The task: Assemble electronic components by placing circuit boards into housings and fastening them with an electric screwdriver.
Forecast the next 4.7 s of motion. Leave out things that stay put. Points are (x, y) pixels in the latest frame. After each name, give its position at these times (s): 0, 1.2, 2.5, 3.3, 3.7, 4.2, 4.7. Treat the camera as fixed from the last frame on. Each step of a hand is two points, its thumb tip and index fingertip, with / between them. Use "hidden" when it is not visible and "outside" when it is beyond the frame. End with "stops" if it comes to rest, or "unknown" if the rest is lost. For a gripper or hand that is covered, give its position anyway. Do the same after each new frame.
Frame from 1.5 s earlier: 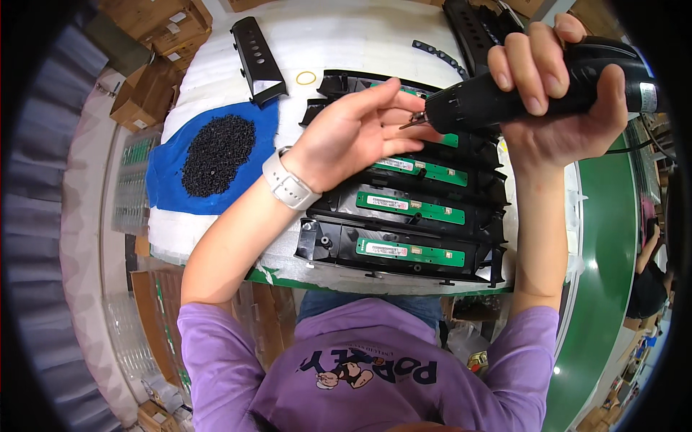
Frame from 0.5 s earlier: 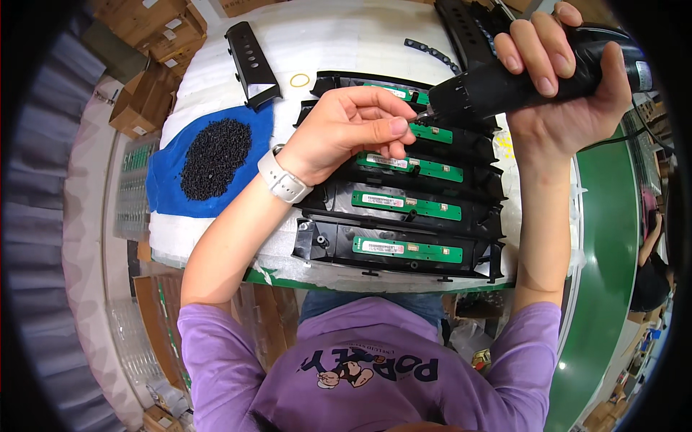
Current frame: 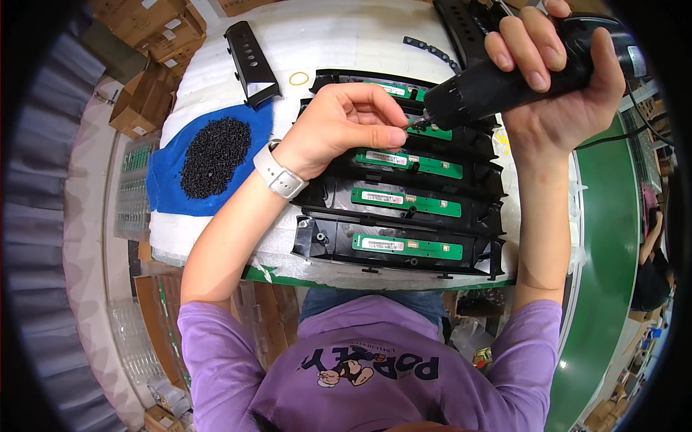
black electric screwdriver: (530, 71) (417, 42) (495, 72) (392, 27) (364, 28) (354, 28) (353, 32)
left hand: (400, 133)/(401, 119) (207, 144)/(202, 143) (376, 144)/(379, 150) (312, 95)/(316, 100) (327, 109)/(332, 104) (320, 100)/(327, 100) (323, 108)/(329, 101)
right hand: (609, 45)/(551, 6) (366, 38)/(388, 45) (578, 23)/outside outside (321, 4)/(331, 10) outside/(327, 20) (309, 8)/(325, 22)

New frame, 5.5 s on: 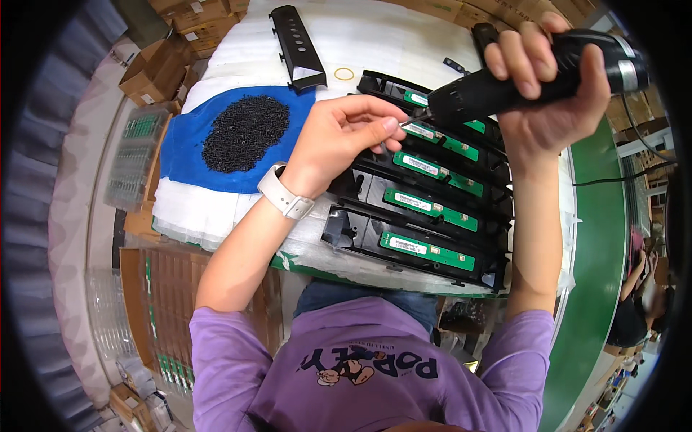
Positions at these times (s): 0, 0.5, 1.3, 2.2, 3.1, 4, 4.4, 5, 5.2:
black electric screwdriver: (530, 78) (536, 114) (573, 134) (551, 113) (581, 181) (570, 176) (570, 157) (560, 153) (553, 150)
left hand: (393, 122)/(400, 115) (406, 151)/(411, 138) (250, 130)/(237, 120) (348, 104)/(357, 110) (456, 159)/(451, 172) (450, 190)/(445, 188) (430, 154)/(424, 145) (430, 166)/(427, 158) (432, 166)/(427, 159)
right hand: (601, 68)/(555, 29) (607, 92)/(566, 56) (581, 125)/(559, 99) (534, 91)/(526, 95) (650, 206)/(630, 155) (630, 166)/(607, 137) (572, 134)/(548, 111) (558, 131)/(540, 110) (548, 124)/(532, 114)

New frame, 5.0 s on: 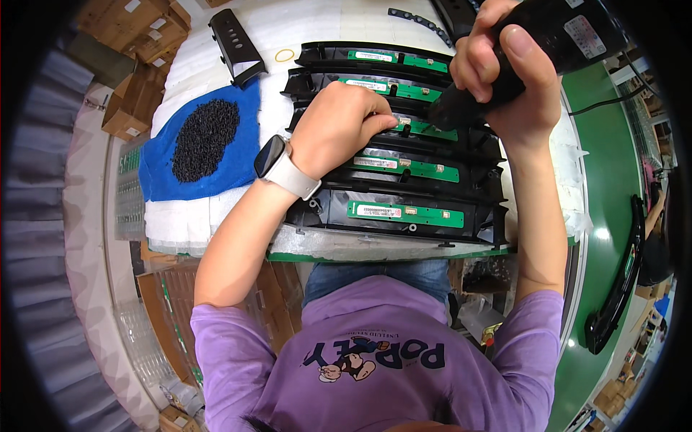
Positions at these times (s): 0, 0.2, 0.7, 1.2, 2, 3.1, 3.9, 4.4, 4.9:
black electric screwdriver: (519, 59) (507, 57) (491, 54) (555, 82) (501, 43) (422, 27) (532, 19) (502, 30) (393, 5)
left hand: (391, 121)/(387, 114) (393, 121)/(387, 115) (396, 120)/(385, 117) (400, 104)/(406, 107) (317, 51)/(343, 67) (335, 76)/(350, 69) (333, 98)/(338, 94) (364, 102)/(371, 89) (212, 116)/(190, 112)
right hand: (502, 28)/(477, 17) (485, 24)/(469, 24) (431, 53)/(442, 64) unknown

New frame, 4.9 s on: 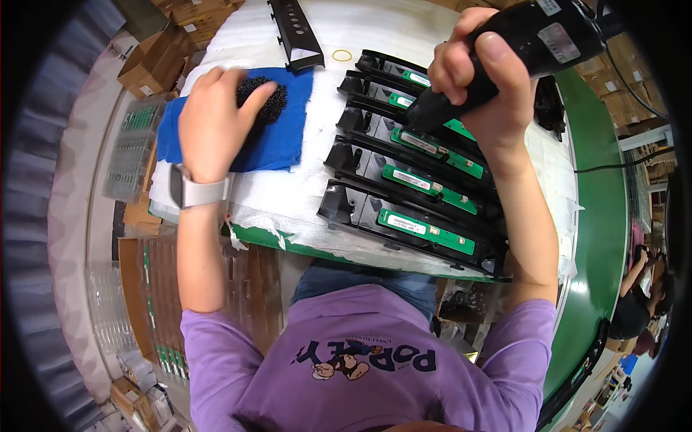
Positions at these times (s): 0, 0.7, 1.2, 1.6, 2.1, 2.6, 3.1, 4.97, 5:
black electric screwdriver: (500, 60) (460, 55) (555, 99) (562, 116) (552, 117) (581, 151) (581, 153) (559, 158) (558, 157)
left hand: (267, 88)/(244, 76) (242, 89)/(236, 90) (371, 107)/(377, 109) (412, 132)/(415, 128) (412, 152)/(414, 137) (371, 117)/(380, 111) (378, 114)/(383, 110) (428, 190)/(431, 173) (428, 189)/(429, 172)
right hand: (481, 30)/(464, 26) (400, 56)/(415, 66) (629, 110)/(575, 43) (648, 125)/(604, 67) (634, 120)/(597, 71) (597, 149)/(568, 110) (596, 152)/(568, 111) (600, 147)/(550, 116) (598, 140)/(549, 113)

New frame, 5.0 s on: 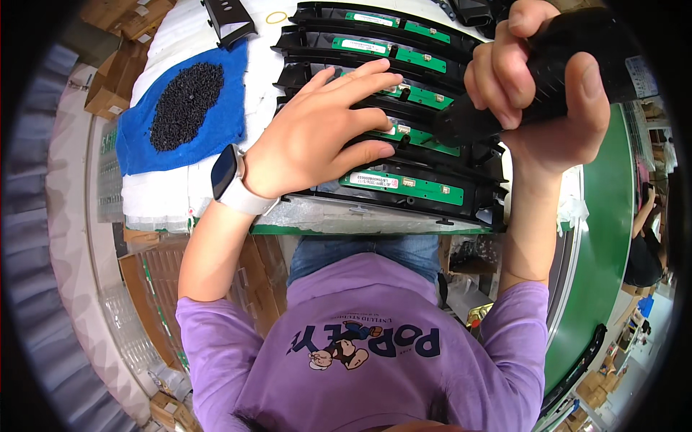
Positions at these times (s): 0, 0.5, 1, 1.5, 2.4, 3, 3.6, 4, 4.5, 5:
black electric screwdriver: (541, 81) (549, 99) (591, 142) (587, 92) (628, 158) (538, 103) (495, 72) (453, 78) (414, 101) (409, 102)
left hand: (381, 149)/(380, 128) (396, 142)/(385, 130) (216, 73)/(208, 69) (164, 96)/(161, 92) (369, 123)/(369, 126) (364, 142)/(361, 131) (336, 94)/(346, 93) (324, 88)/(339, 95) (322, 79)/(346, 100) (314, 77)/(338, 93)
right hand: (600, 50)/(513, 18) (489, 94)/(483, 57) unknown

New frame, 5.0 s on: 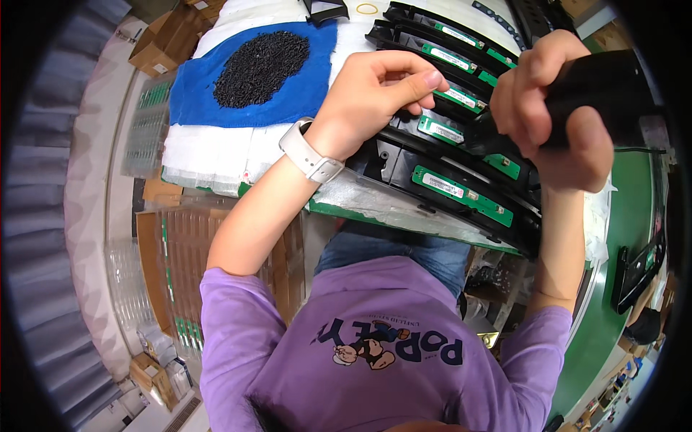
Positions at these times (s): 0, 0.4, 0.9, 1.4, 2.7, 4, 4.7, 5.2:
black electric screwdriver: (557, 108) (602, 126) (591, 125) (573, 101) (524, 65) (544, 77) (614, 86) (630, 96)
left hand: (435, 68)/(444, 89) (450, 106)/(457, 103) (450, 121)/(458, 111) (426, 86)/(424, 78) (413, 59)/(415, 47) (428, 111)/(434, 106) (392, 92)/(390, 84) (392, 84)/(398, 82)

